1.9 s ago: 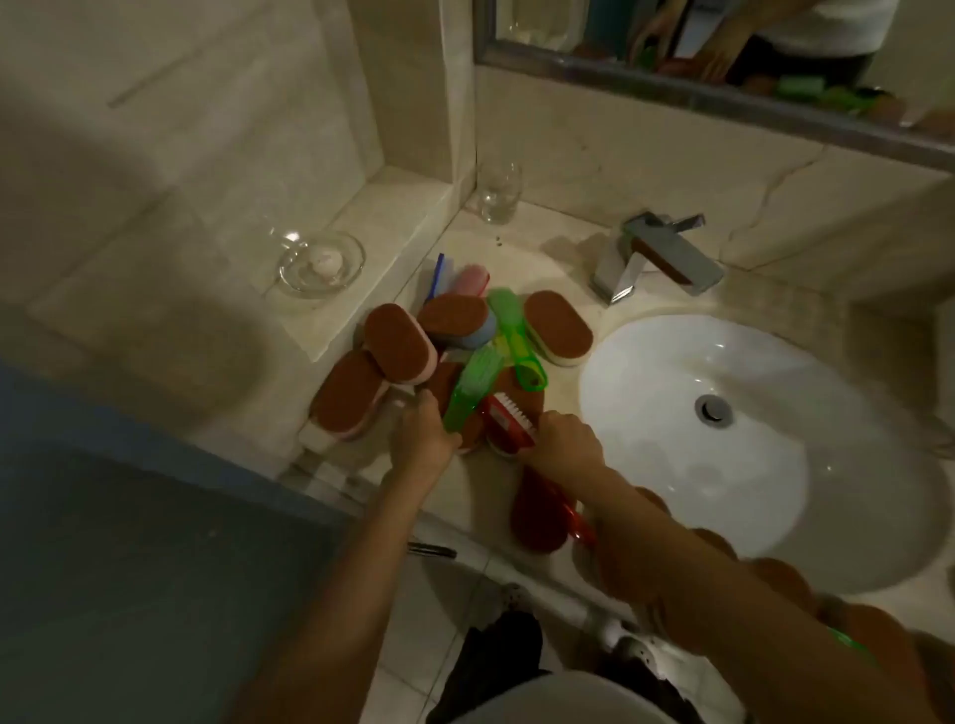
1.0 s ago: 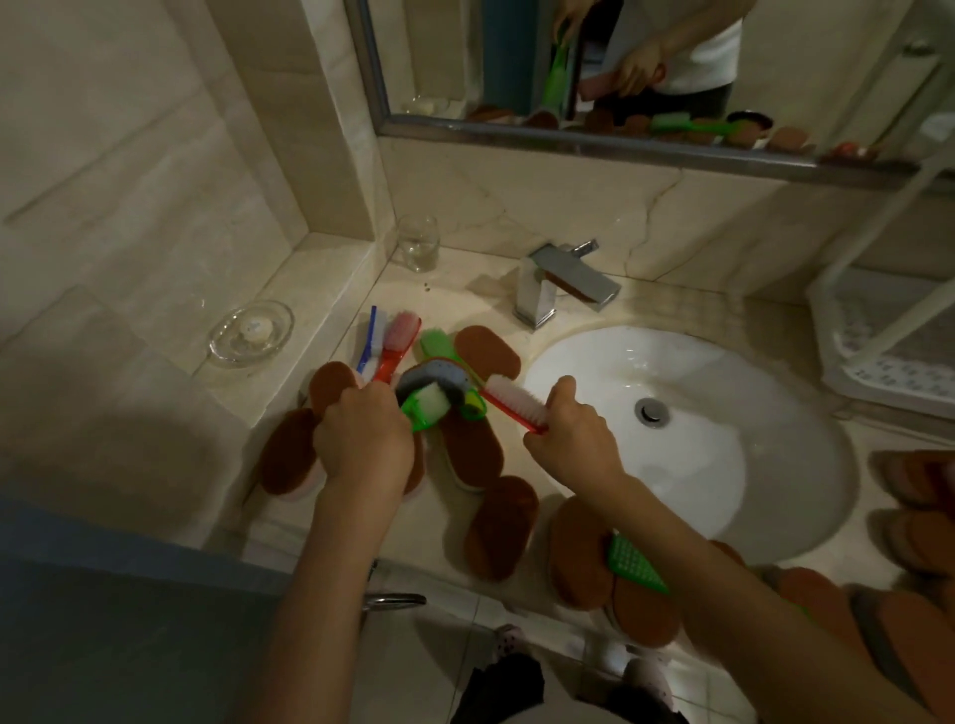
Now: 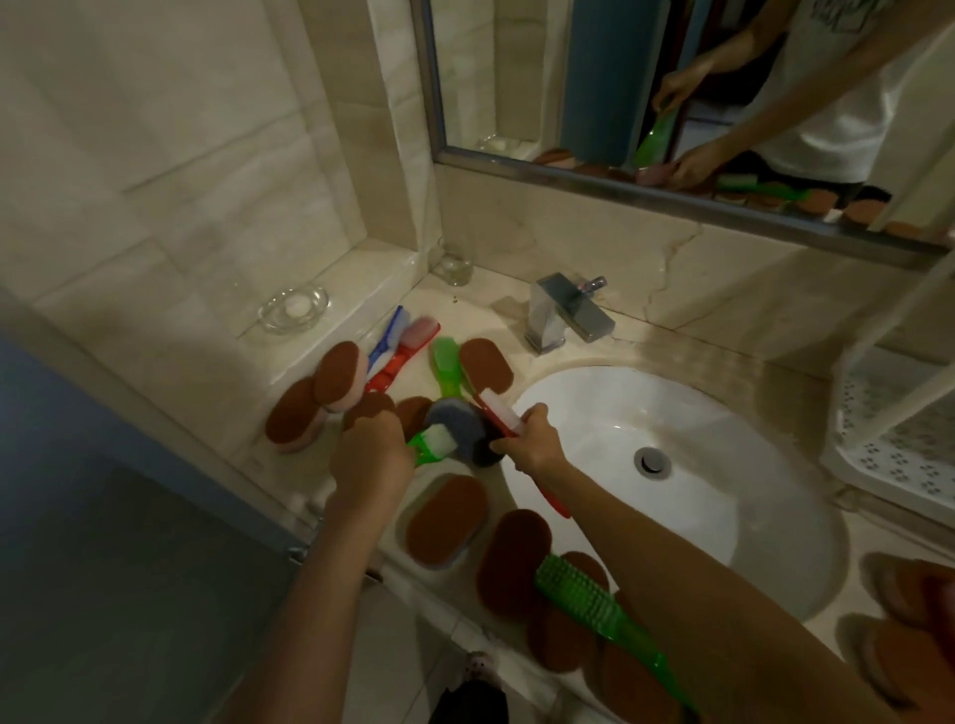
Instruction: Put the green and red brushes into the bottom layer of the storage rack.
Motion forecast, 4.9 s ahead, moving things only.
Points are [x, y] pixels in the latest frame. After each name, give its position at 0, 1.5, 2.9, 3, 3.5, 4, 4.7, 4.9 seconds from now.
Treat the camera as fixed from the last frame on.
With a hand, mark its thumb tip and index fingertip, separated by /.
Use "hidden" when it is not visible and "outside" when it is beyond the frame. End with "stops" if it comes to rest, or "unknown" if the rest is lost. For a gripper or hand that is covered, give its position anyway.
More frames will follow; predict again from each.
green brush: [430, 445] [938, 490] [872, 392] [873, 391] [865, 405] stops
red brush: [518, 440] outside [881, 421] stops
red brush: outside outside outside outside outside outside [949, 657] [941, 637]
left hand: [409, 434]/[392, 430] [903, 479]/[922, 511] [896, 429]/[874, 424] [893, 433]/[872, 428] outside [954, 630]/[943, 615] outside outside
right hand: [492, 442]/[523, 418] outside [950, 424]/[930, 414] [938, 433]/[925, 421] outside outside outside outside

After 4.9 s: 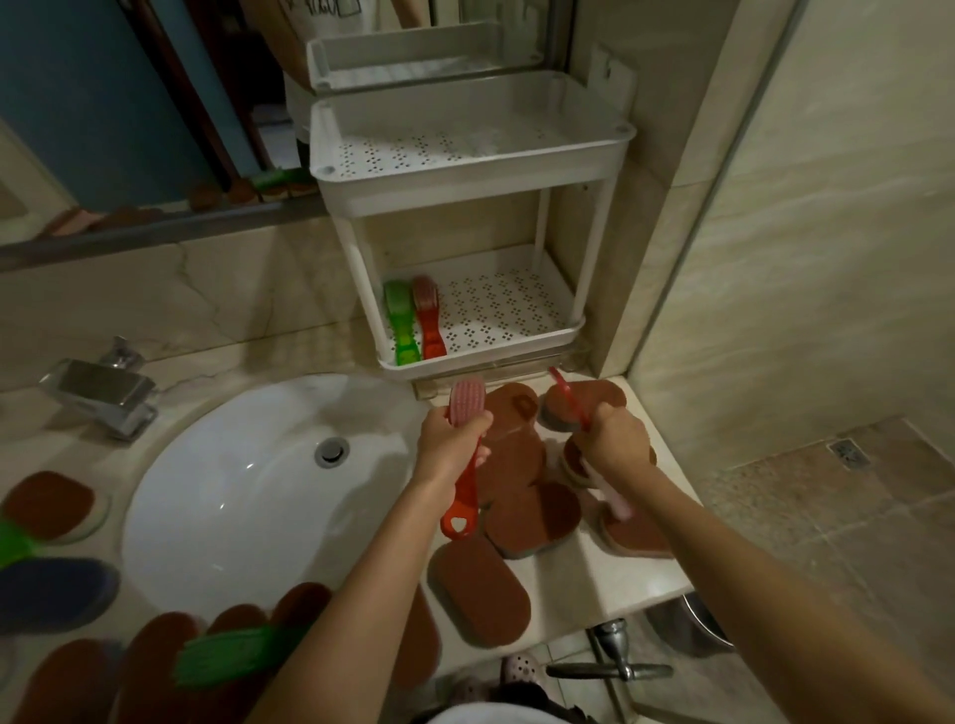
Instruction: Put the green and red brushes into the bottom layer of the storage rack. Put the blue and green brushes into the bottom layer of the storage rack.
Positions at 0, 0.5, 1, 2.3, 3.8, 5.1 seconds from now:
red brush: [464, 454] [448, 380] [464, 328] [457, 320] [455, 307] [455, 307]
red brush: [588, 440] [538, 327] [504, 297] [482, 307] stops
green brush: [246, 652] [246, 652] [246, 652] [246, 652] [246, 652] outside
left hand: [485, 412]/[470, 409] [457, 357]/[460, 346] [460, 311]/[452, 298] [426, 310]/[420, 308] [399, 320]/[401, 321] outside
right hand: [584, 419]/[594, 426] [533, 315]/[537, 317] [507, 312]/[498, 300] [489, 305]/[488, 311] [464, 319]/[456, 306] outside

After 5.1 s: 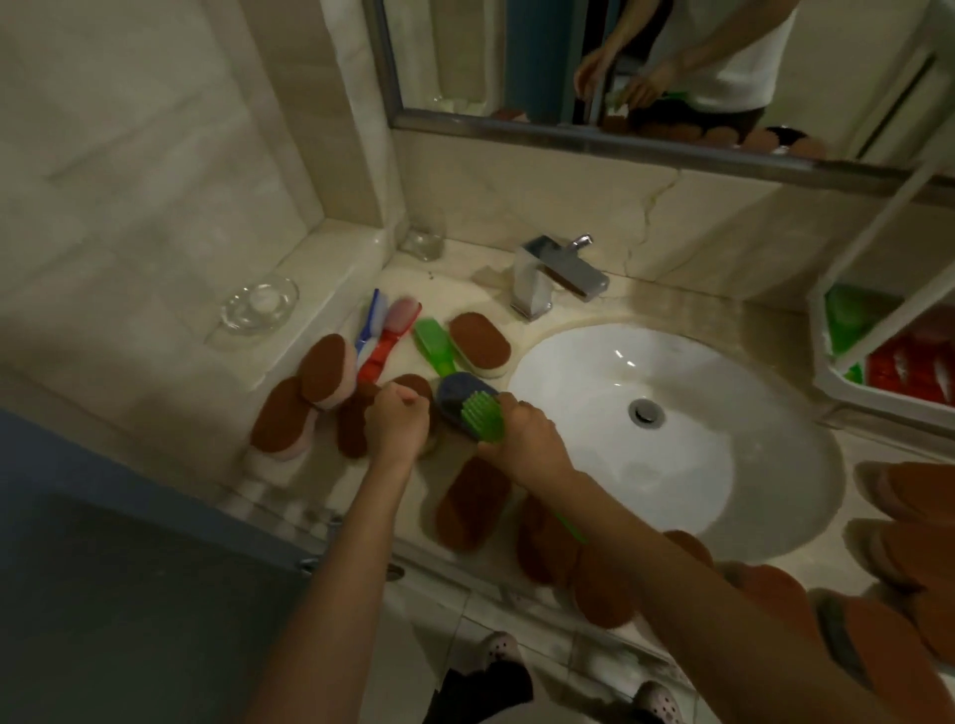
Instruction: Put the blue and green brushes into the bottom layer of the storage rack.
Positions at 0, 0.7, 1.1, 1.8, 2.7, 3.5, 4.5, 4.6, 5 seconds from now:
green brush: [492, 425] [454, 348] [474, 334] [801, 491] outside outside stops
blue brush: [369, 324] [377, 303] [374, 265] [715, 440] outside outside outside outside outside
left hand: [410, 397]/[418, 402] [382, 335]/[364, 300] [378, 282]/[344, 240] [701, 436]/[725, 421] outside outside outside outside outside
right hand: [473, 442]/[493, 398] [432, 351]/[451, 321] [449, 324]/[473, 300] [774, 466]/[819, 442] outside outside outside outside outside

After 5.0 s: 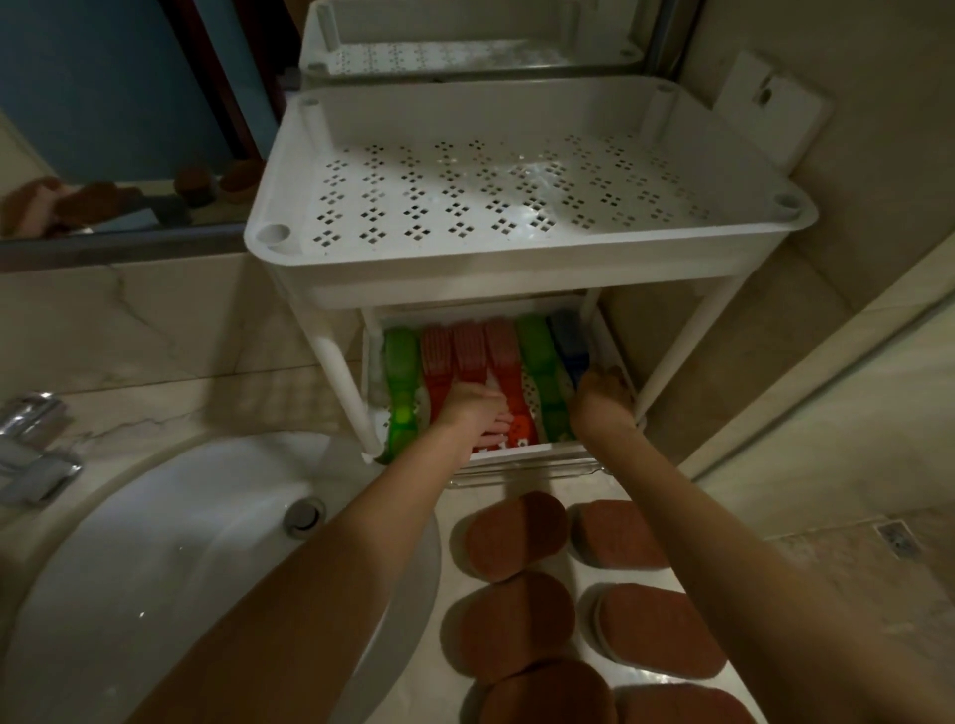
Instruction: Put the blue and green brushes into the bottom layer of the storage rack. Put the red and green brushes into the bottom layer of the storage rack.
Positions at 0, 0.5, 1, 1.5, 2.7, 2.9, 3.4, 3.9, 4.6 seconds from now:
red brush: outside outside outside outside outside outside outside outside [188, 615]
green brush: outside outside outside outside outside outside outside outside [405, 511]
left hand: [500, 403]/[502, 402] [298, 571]/[303, 544] outside outside outside outside outside outside [252, 557]/[272, 567]
right hand: [589, 393]/[597, 372] [373, 507]/[364, 477] outside outside outside outside outside outside [405, 520]/[392, 541]

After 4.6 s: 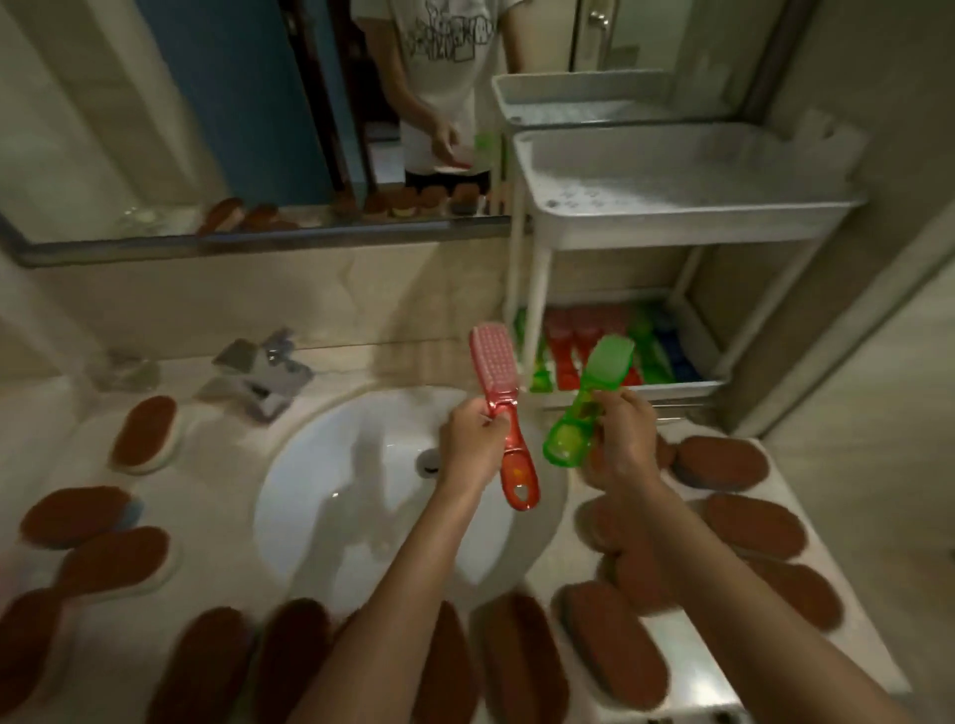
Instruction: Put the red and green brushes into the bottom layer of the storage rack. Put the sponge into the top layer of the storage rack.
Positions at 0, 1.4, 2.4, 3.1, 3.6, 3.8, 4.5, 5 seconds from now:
red brush: [504, 413] [592, 362] [605, 380] stops
green brush: [588, 400] [654, 354] [658, 361] stops
brown and pink oval sponge: [609, 522] [609, 522] [609, 522] [642, 514] [626, 503] [623, 446] [654, 135] [630, 171]
brown and pink oval sponge: [600, 461] [600, 461] [600, 461] [617, 463] [634, 440] [656, 404] [772, 118] [689, 168]
left hand: [502, 412]/[513, 421] [595, 368]/[611, 366] [591, 370]/[573, 351] [651, 535]/[612, 499] [623, 514]/[603, 475] [609, 463]/[606, 427] [644, 160]/[623, 113] [624, 155]/[594, 153]
right hand: [591, 402]/[595, 404] [661, 347]/[653, 342] [646, 378]/[627, 354] [668, 470]/[635, 418] [662, 464]/[656, 395] [683, 436]/[688, 366] [767, 153]/[820, 95] [677, 158]/[725, 151]

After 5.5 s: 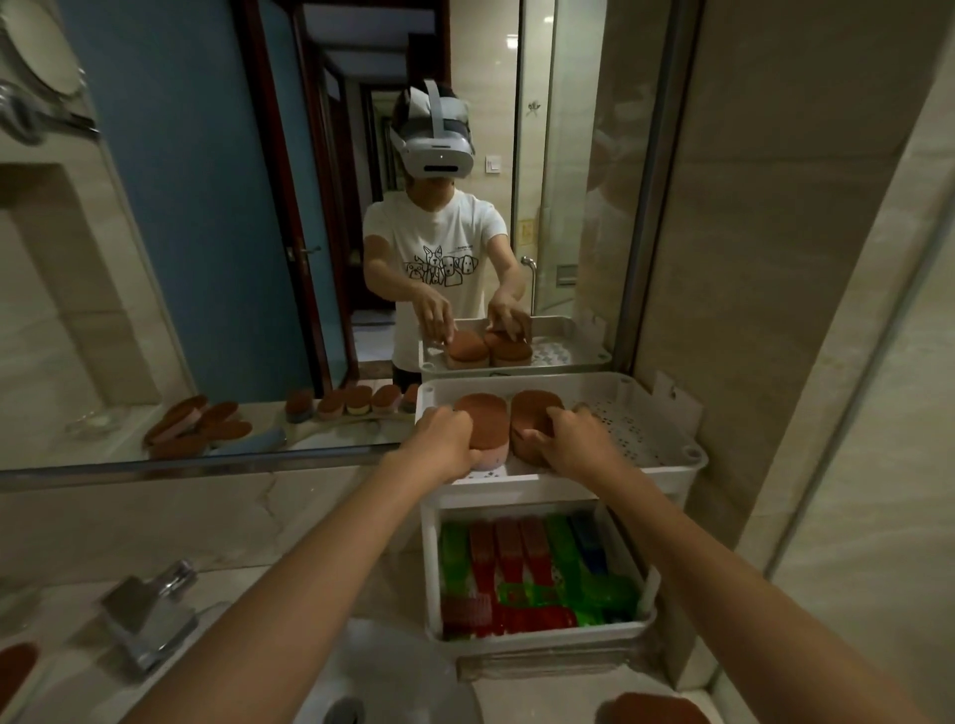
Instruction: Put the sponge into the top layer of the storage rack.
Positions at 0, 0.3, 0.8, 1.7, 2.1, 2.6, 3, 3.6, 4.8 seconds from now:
brown and pink oval sponge: [480, 428] [467, 414] [460, 413] stops
brown and pink oval sponge: [534, 424] [515, 409] [509, 409] [522, 425] stops
brown and gray oval sponge: outside outside outside outside outside outside outside [489, 443] [555, 361]
brown and gray oval sponge: outside outside outside outside outside outside outside [587, 430] [574, 419]
left hand: [488, 449]/[461, 442] [478, 424]/[457, 410] [485, 423]/[454, 413] [480, 722]/[475, 701] outside outside outside [476, 412]/[438, 395] [558, 351]/[527, 360]
right hand: [525, 426]/[547, 425] [510, 418]/[518, 399] [509, 428]/[508, 395] outside/[518, 702] outside outside outside [602, 405]/[621, 415] [558, 398]/[579, 385]

